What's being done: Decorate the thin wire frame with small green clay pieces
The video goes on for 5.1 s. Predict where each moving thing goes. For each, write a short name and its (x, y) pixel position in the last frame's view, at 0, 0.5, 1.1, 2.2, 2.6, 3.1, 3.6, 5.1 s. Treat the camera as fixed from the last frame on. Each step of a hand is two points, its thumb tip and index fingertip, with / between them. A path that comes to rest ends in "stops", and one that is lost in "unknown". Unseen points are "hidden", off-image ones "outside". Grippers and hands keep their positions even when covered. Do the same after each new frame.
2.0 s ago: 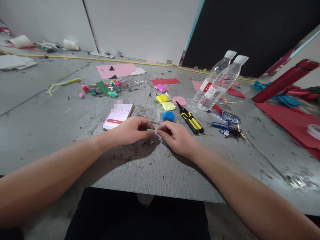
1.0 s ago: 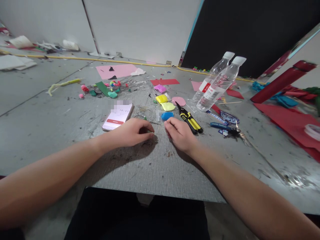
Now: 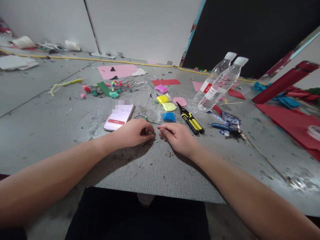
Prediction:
right hand: (160, 129)/(157, 135) (157, 133)/(157, 134) (159, 134)/(154, 134) (159, 135)/(156, 138) stops

